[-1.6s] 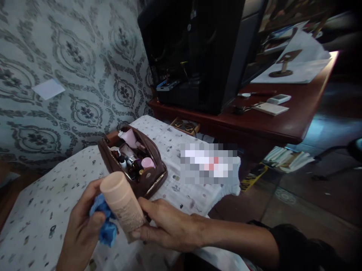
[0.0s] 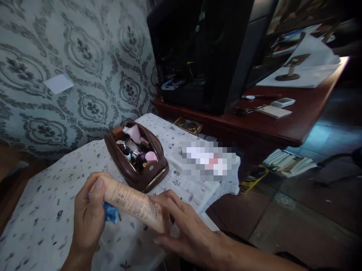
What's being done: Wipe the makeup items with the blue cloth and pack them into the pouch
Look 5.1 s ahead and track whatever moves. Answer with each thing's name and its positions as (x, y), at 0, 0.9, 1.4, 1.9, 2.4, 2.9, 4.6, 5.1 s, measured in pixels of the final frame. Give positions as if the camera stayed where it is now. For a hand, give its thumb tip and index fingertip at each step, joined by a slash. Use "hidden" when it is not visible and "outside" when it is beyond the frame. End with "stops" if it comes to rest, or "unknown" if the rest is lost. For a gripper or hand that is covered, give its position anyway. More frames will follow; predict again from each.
beige cosmetic tube: (133, 202) (133, 222) (133, 212) (138, 173) (137, 143) (134, 142) (125, 142) (123, 142)
blue cloth: (111, 213) (112, 192) (111, 188) (113, 163) (114, 143) (113, 144) hidden (104, 160)
left hand: (103, 175)/(112, 181) (104, 177)/(116, 183) (102, 170)/(114, 175) (109, 130)/(121, 143) (112, 120)/(118, 128) (110, 128)/(116, 134) unknown
right hand: (158, 244)/(149, 198) (161, 228)/(143, 240) (156, 212)/(147, 222) (157, 178)/(152, 190) (146, 144)/(149, 155) (143, 141)/(146, 149) (127, 150)/(122, 140) (126, 146)/(122, 137)

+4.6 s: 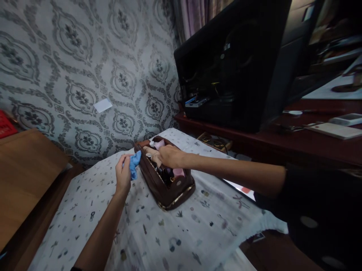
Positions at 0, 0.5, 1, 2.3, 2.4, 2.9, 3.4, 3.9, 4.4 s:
blue cloth: hidden (133, 171) (133, 174) (130, 180) (129, 181) (124, 194) (119, 197) (109, 197) (108, 196)
right hand: (155, 164)/(149, 153) (154, 159)/(150, 151) (160, 155)/(155, 150) (157, 136)/(157, 139) (161, 134)/(159, 137) (157, 141)/(156, 142) (159, 135)/(157, 136) (162, 137)/(159, 136) (156, 138)/(154, 136)

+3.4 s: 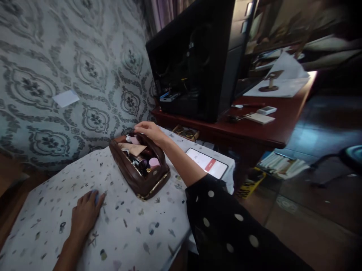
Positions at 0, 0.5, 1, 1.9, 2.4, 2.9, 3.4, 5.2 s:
blue cloth: (97, 198) (84, 201) (84, 200) (65, 213) stops
left hand: (101, 194)/(98, 192) (86, 199)/(82, 198) (80, 204)/(83, 198) (98, 173)/(94, 164) (118, 145)/(117, 140) (133, 137)/(134, 137) (135, 137)/(133, 139) (117, 132)/(116, 131)
right hand: (136, 129)/(134, 131) (138, 130)/(136, 130) (132, 132)/(131, 131) (132, 135)/(129, 132) (128, 138)/(125, 134) (131, 134)/(126, 133) (132, 132)/(127, 133) (130, 135)/(128, 131)

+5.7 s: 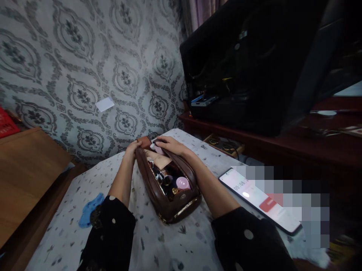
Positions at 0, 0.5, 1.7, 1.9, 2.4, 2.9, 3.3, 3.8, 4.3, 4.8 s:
brown leather makeup pouch: (169, 182) (168, 181) (169, 181) (167, 178) (165, 181) (164, 184) (165, 184) (164, 182) (163, 183) (161, 181)
right hand: (155, 143)/(152, 138) (154, 143)/(153, 137) (152, 145)/(148, 138) (152, 144)/(150, 138) (161, 156)/(152, 142) (163, 156)/(154, 147) (165, 154)/(157, 149) (174, 165)/(169, 154) (179, 165)/(172, 155) (173, 171)/(174, 155)

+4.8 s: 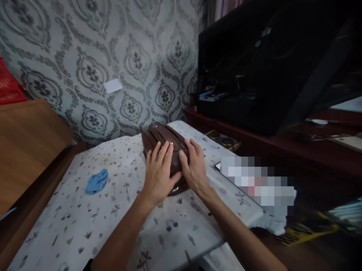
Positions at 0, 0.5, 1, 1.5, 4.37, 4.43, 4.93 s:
left hand: (178, 168)/(175, 144) (164, 155)/(157, 137) (156, 139)/(155, 133) (154, 135)/(154, 129) unknown
right hand: (182, 151)/(183, 139) (179, 154)/(179, 140) (170, 157)/(174, 142) (170, 157)/(170, 142) (162, 167)/(170, 146) stops

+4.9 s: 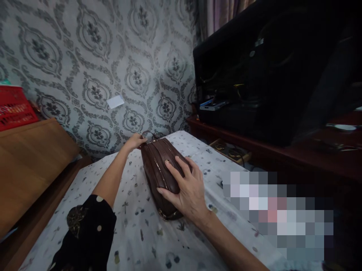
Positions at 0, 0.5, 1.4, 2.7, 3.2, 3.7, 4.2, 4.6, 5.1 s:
left hand: (151, 140)/(145, 142) (149, 140)/(147, 140) (159, 136)/(154, 135) unknown
right hand: (159, 185)/(166, 163) (159, 185)/(166, 163) (158, 187)/(166, 164) (166, 179)/(166, 164) stops

